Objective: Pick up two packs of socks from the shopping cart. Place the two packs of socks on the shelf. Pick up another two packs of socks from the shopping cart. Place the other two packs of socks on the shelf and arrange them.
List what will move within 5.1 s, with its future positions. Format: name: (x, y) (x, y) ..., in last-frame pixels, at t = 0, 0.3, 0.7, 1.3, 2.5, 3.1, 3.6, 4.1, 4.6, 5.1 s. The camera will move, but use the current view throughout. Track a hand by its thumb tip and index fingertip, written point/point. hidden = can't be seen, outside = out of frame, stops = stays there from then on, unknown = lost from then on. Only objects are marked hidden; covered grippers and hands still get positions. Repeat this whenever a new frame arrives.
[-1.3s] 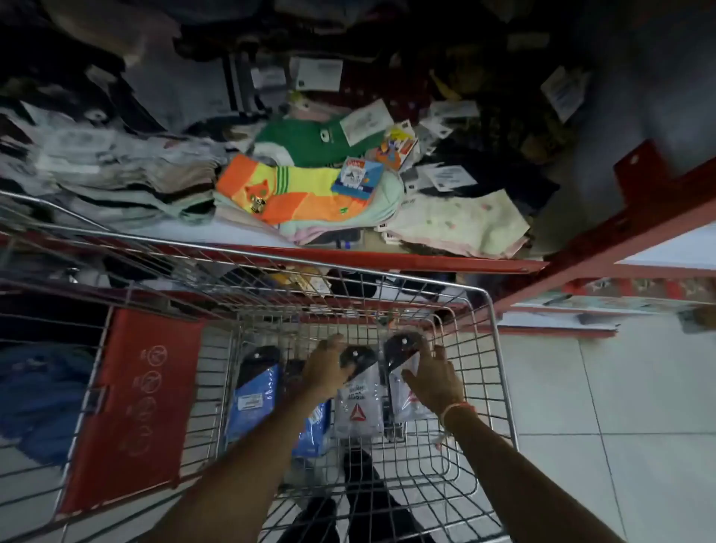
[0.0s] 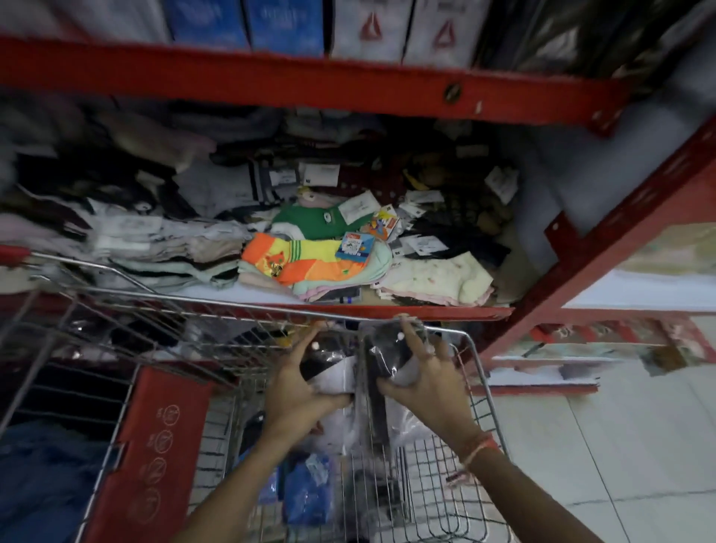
grey and black Reebok sock pack: (333, 386) (314, 275) outside outside outside stops
grey and black Reebok sock pack: (397, 381) (414, 263) outside outside outside stops
blue and black sock pack: (258, 461) (258, 461) (258, 461) (258, 461) (258, 461) (258, 461) (258, 465) (247, 434) (170, 329) outside
blue and black sock pack: (309, 481) (309, 481) (309, 481) (309, 481) (309, 481) (309, 481) (317, 439) (306, 414) (261, 318) outside
left hand: (358, 401)/(324, 325) (349, 280)/(292, 193) outside outside (256, 351)/(251, 328) (275, 433)/(259, 407) (291, 467)/(258, 431) (277, 441)/(240, 395) (216, 322)/(145, 258) outside
right hand: (377, 384)/(405, 313) (382, 263)/(444, 176) outside outside (312, 366)/(328, 352) (289, 467)/(321, 434) (306, 468)/(318, 406) (297, 438)/(307, 373) (245, 329)/(289, 242) outside

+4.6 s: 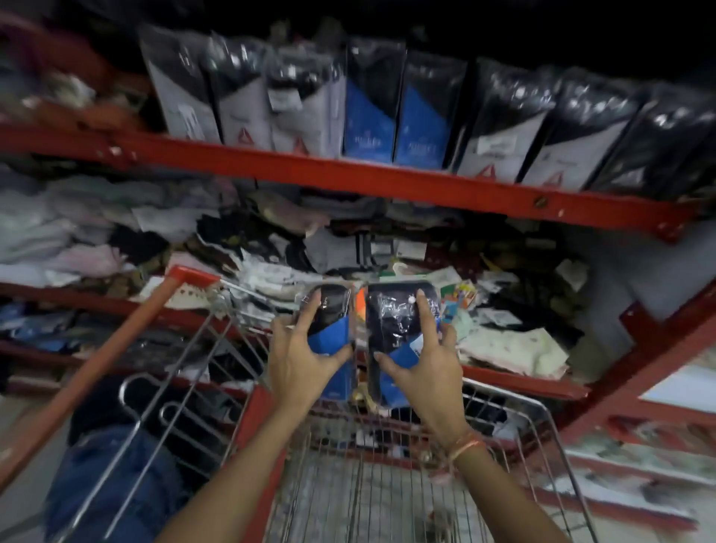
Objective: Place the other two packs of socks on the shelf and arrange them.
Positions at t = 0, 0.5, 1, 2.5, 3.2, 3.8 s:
blue and black sock pack: (330, 341) (357, 102) (379, 95) (372, 121) stops
blue and black sock pack: (401, 341) (442, 109) (446, 103) (422, 131) stops
left hand: (353, 344)/(316, 290) (389, 114)/(340, 32) (410, 109)/(377, 47) (485, 148)/(519, 59) (639, 168)/(696, 78) (612, 143)/(680, 76)
right hand: (376, 353)/(423, 291) (403, 117)/(487, 37) (420, 113)/(480, 58) (513, 163)/(564, 65) (699, 179)/outside (669, 151)/(712, 86)

